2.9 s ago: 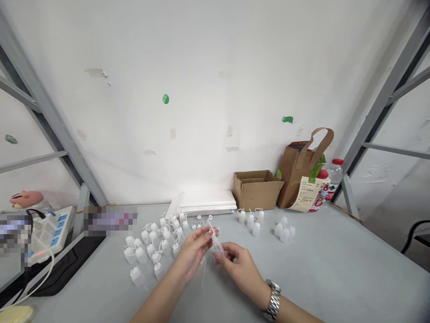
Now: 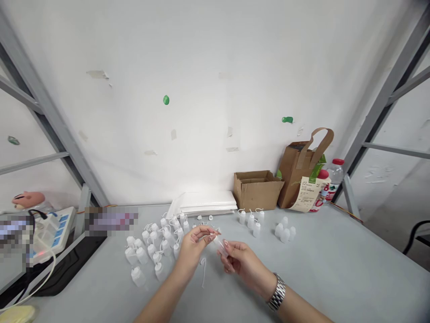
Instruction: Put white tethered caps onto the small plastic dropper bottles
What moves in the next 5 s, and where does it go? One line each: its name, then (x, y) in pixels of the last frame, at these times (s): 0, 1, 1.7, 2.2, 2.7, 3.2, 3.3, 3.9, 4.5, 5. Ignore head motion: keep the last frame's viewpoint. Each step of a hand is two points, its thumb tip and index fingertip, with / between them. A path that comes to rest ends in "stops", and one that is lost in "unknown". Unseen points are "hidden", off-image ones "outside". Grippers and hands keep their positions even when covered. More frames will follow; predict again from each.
small translucent dropper bottle: (221, 248) (222, 236) (221, 237) (221, 238) (220, 242) (252, 242) (260, 246) (268, 241) stops
white tethered cap: (215, 238) (213, 231) (213, 233) (214, 234) (213, 236) (252, 236) (260, 241) (270, 234) stops
small translucent dropper bottle: (292, 233) (292, 233) (292, 233) (292, 233) (292, 233) (292, 233) (292, 233) (292, 233) (292, 234) (251, 225)
white cap tether strap: (204, 272) (204, 272) (204, 272) (204, 272) (204, 272) (204, 272) (204, 272) (204, 272) (208, 254) (211, 240)
left hand: (215, 234)/(214, 233) (202, 224)/(204, 220) (209, 227)/(211, 224) (211, 228)/(214, 226) (212, 228)/(216, 231) (212, 236)/(214, 233) (211, 239)/(214, 235) (208, 239)/(206, 240) (202, 261)/(204, 262) (210, 228)/(210, 227)
right hand: (224, 242)/(221, 256) (230, 235)/(228, 245) (228, 237)/(225, 246) (227, 239)/(223, 247) (222, 244)/(220, 251) (249, 245)/(255, 253) (259, 248)/(266, 257) (298, 235)/(298, 227) (290, 233)/(292, 233) (253, 229)/(253, 227)

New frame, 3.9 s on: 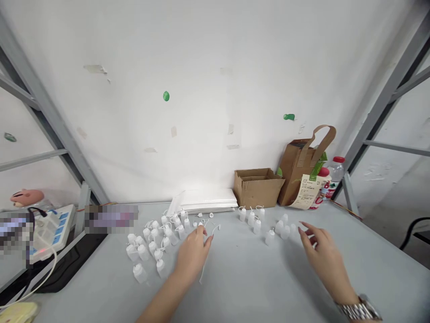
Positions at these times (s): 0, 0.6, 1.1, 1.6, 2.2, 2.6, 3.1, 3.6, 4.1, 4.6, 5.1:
small translucent dropper bottle: (293, 231) (293, 231) (254, 222) (220, 237) (221, 239) stops
white cap tether strap: (202, 272) (208, 252) (213, 238) (213, 241) (216, 233) (215, 228) (210, 229) (212, 224) (211, 226) (212, 226) (216, 222)
left hand: (209, 236)/(207, 237) (204, 258)/(205, 259) (211, 226)/(211, 224) (214, 227)/(214, 228) (217, 229)/(221, 227) (218, 230)/(222, 229) (217, 234)/(225, 232) (217, 232)/(225, 227) (216, 233)/(226, 231) (220, 233)/(228, 227) (217, 234)/(228, 230)
right hand: (299, 232)/(299, 225) (290, 231)/(292, 230) (255, 227)/(254, 225) (219, 241)/(220, 240) (222, 241)/(220, 243) (220, 241)/(219, 240) (220, 243)/(222, 245) (222, 241)/(222, 243) (220, 242)/(221, 246) (223, 245)/(224, 246) (220, 242)/(222, 247)

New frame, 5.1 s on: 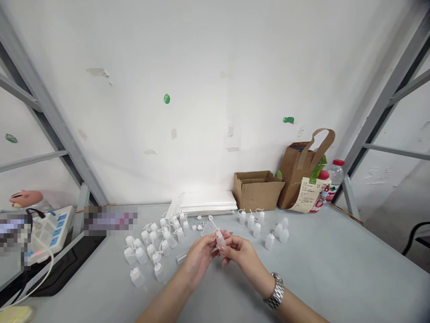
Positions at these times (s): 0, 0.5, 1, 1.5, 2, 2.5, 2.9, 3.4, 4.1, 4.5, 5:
small translucent dropper bottle: (221, 241) (221, 246) (219, 249) (227, 237) (226, 242) (230, 233) (235, 228) (231, 233) (227, 238) (219, 243) (221, 243)
white cap tether strap: (214, 224) (217, 222) (215, 223) (221, 219) (215, 225) (225, 217) (231, 213) (225, 216) (220, 221) (205, 231) (208, 232)
small white nozzle cap: (200, 228) (200, 228) (200, 228) (200, 228) (200, 228) (200, 228) (200, 227) (200, 226) (209, 228) (214, 233) (216, 235)
left hand: (216, 237)/(227, 233) (215, 237)/(226, 232) (215, 237)/(223, 225) (215, 242)/(223, 228) (221, 238)/(228, 231) (214, 235)/(218, 228) (208, 239)/(213, 226) (208, 238)/(202, 224) (210, 229)/(211, 224) (212, 230)/(210, 225) (214, 233)/(215, 230)
right hand: (219, 245)/(220, 250) (223, 246)/(220, 254) (222, 249)/(220, 258) (220, 243)/(228, 243) (221, 244)/(229, 250) (224, 238)/(232, 242) (228, 232)/(235, 235) (225, 236)/(233, 240) (221, 244)/(229, 246) (217, 247)/(217, 250) (220, 246)/(221, 248)

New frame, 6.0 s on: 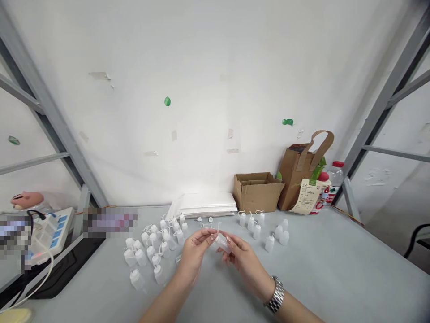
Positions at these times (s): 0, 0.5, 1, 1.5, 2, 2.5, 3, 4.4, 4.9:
small translucent dropper bottle: (222, 242) (221, 246) (222, 246) (218, 244) (221, 241) (217, 253) (221, 243) (218, 242) (217, 243)
white cap tether strap: (218, 227) (220, 228) hidden hidden hidden (207, 235) (205, 225) (204, 232) (204, 236)
small white nozzle cap: (216, 235) (215, 237) (215, 238) (214, 238) (212, 236) (208, 251) (214, 235) (211, 235) (210, 236)
left hand: (215, 234)/(216, 232) (214, 233)/(214, 228) (214, 232)/(213, 229) (213, 231)/(210, 228) (217, 242)/(218, 232) (213, 236)/(214, 242) (212, 231)/(212, 230) (204, 225)/(209, 227) (206, 226)/(212, 229)
right hand: (226, 238)/(219, 237) (227, 236)/(222, 255) (227, 233)/(222, 259) (219, 245)/(218, 252) (221, 243)/(223, 248) (224, 257)/(220, 255) (222, 250)/(222, 249) (222, 241)/(222, 255) (221, 242)/(224, 256)

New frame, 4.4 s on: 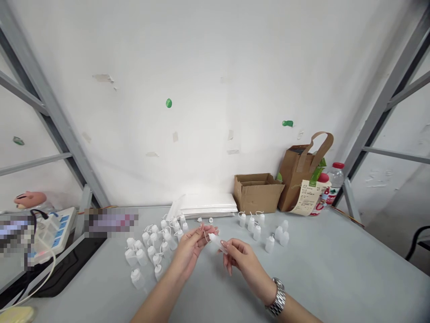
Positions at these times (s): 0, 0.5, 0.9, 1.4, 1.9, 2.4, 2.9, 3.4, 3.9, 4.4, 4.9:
small translucent dropper bottle: (218, 242) (217, 243) (217, 244) (219, 241) (252, 245) (291, 251) (281, 260) (290, 256) (299, 237) stops
white cap tether strap: (204, 232) (204, 236) (206, 238) (208, 236) (230, 246) (250, 255) (270, 264) (288, 248) (306, 233) stops
small white nozzle cap: (211, 235) (210, 237) (211, 238) (212, 234) (250, 238) (294, 245) (274, 262) (283, 253) (301, 231) stops
left hand: (204, 225)/(209, 227) (207, 226)/(212, 229) (208, 227)/(214, 231) (206, 225)/(211, 225) (207, 228)/(210, 227) (207, 240)/(209, 231) (207, 238)/(212, 238) (206, 235)/(214, 235) (207, 235)/(214, 234) (207, 234)/(213, 234) (210, 230)/(210, 222)
right hand: (222, 241)/(222, 255) (221, 242)/(224, 256) (221, 243)/(225, 256) (222, 241)/(224, 253) (252, 254)/(254, 258) (286, 253)/(296, 262) (305, 259)/(293, 248) (291, 257)/(287, 253) (295, 237)/(302, 240) (295, 238)/(296, 234) (284, 236)/(288, 238)

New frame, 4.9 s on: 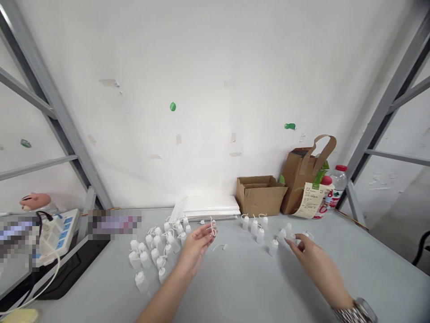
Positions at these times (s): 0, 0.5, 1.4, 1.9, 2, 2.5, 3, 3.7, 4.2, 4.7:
small translucent dropper bottle: (290, 240) (233, 234) (227, 246) (229, 247) (228, 247) (228, 248) (229, 247) (229, 248) (229, 249) (226, 247)
white cap tether strap: (212, 227) (211, 228) (220, 234) (223, 235) (224, 228) (221, 228) (220, 230) (217, 235) (217, 237) (223, 227)
left hand: (214, 233)/(213, 224) (214, 234)/(215, 227) (222, 238)/(225, 234) (222, 238)/(225, 233) (223, 239)/(226, 235) (221, 242)/(228, 235) (221, 242)/(228, 236) (222, 238)/(229, 236) (223, 242)/(230, 239) (219, 242)/(229, 238)
right hand: (288, 240)/(292, 241) (232, 236)/(232, 235) (224, 247)/(224, 247) (226, 249)/(228, 249) (224, 249)/(228, 251) (225, 250)/(229, 253) (228, 249)/(230, 254) (232, 251)/(227, 250) (230, 252)/(226, 254) (221, 249)/(228, 254)

